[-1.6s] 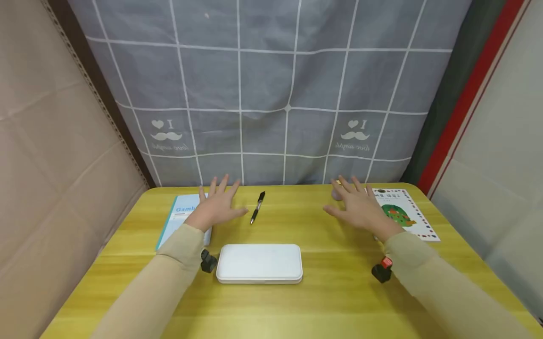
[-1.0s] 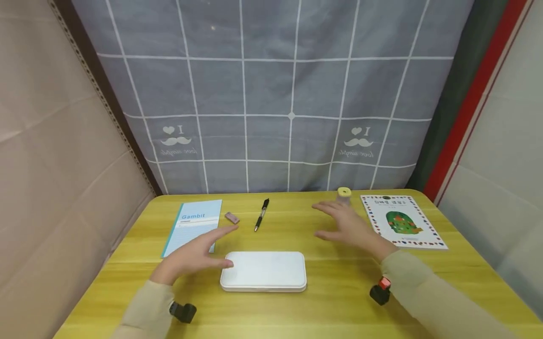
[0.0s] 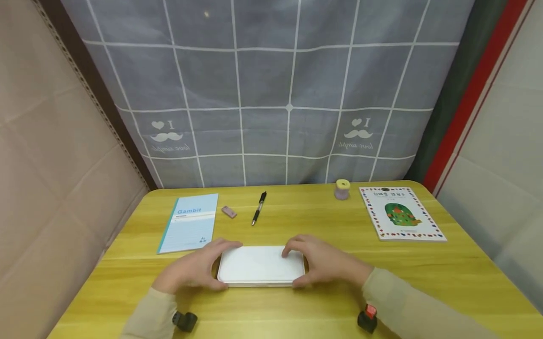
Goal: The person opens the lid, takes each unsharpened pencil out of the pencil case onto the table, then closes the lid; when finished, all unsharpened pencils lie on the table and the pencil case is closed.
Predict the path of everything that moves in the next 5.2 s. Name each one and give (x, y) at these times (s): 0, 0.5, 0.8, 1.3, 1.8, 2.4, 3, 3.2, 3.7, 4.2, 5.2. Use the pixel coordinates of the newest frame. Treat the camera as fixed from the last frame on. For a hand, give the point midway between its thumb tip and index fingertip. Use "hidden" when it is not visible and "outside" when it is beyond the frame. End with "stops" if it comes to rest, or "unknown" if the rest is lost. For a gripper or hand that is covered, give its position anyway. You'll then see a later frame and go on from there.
white plastic pencil case: (261, 266) (261, 266) (261, 265) (260, 265) (261, 265) (263, 251) (263, 249) stops
left hand: (234, 268) (234, 267) (234, 268) (234, 267) (230, 260) (222, 251) stops
right hand: (287, 275) (288, 275) (290, 274) (289, 271) (287, 252) (293, 222) (295, 226) (295, 224) (276, 231) (263, 256) (262, 255)

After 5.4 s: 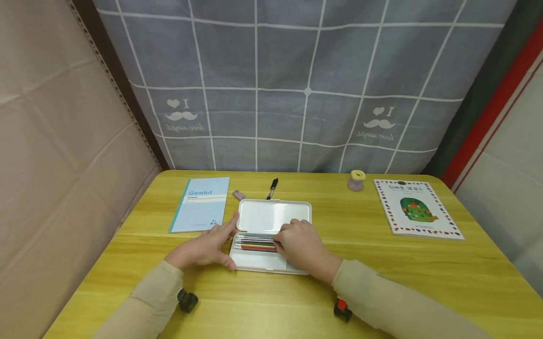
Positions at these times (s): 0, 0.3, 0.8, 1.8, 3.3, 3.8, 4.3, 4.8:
black pencil: (271, 243) (270, 241) (276, 227) (338, 218) (346, 223) stops
right hand: (275, 246) (274, 244) (285, 233) (346, 219) (351, 221) (343, 215) (300, 236) (284, 246)

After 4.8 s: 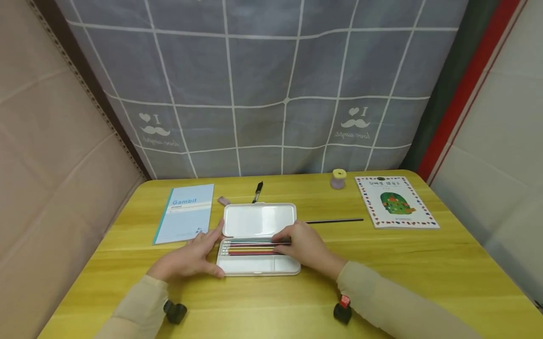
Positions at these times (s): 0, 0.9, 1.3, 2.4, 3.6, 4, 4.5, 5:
red pencil: (260, 246) (259, 245) (269, 237) (314, 224) (335, 229) stops
right hand: (271, 249) (272, 248) (281, 241) (326, 224) (344, 229) (345, 230) (338, 222) (313, 226)

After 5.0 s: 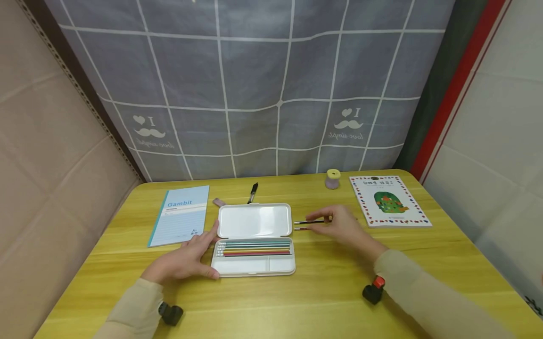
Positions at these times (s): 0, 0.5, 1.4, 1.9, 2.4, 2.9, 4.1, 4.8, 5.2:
dark red pencil: (255, 254) (255, 254) (255, 254) (255, 252) (254, 250) (261, 241) (318, 230) (328, 233) (327, 233)
right hand: (307, 225) (286, 236) (270, 249) (268, 249) (267, 250) (278, 242) (333, 233) (346, 233) (345, 235)

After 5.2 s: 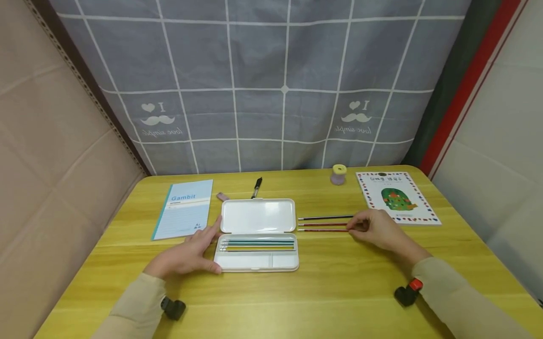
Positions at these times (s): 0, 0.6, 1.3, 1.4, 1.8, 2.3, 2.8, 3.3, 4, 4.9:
right hand: (350, 233) (337, 226) (281, 242) (277, 244) (273, 245) (271, 245) (270, 244) (271, 244) (270, 247) (284, 241)

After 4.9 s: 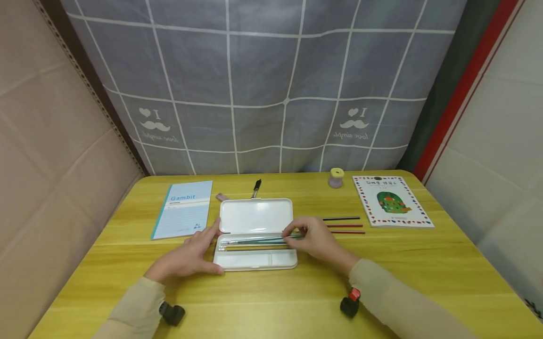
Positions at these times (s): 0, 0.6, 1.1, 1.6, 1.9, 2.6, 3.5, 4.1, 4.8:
green pencil: (268, 239) (298, 236) (325, 234) (333, 238) stops
right hand: (283, 240) (313, 238) (338, 237) (348, 238) (346, 240) (341, 235) (281, 241) (270, 243) (268, 244)

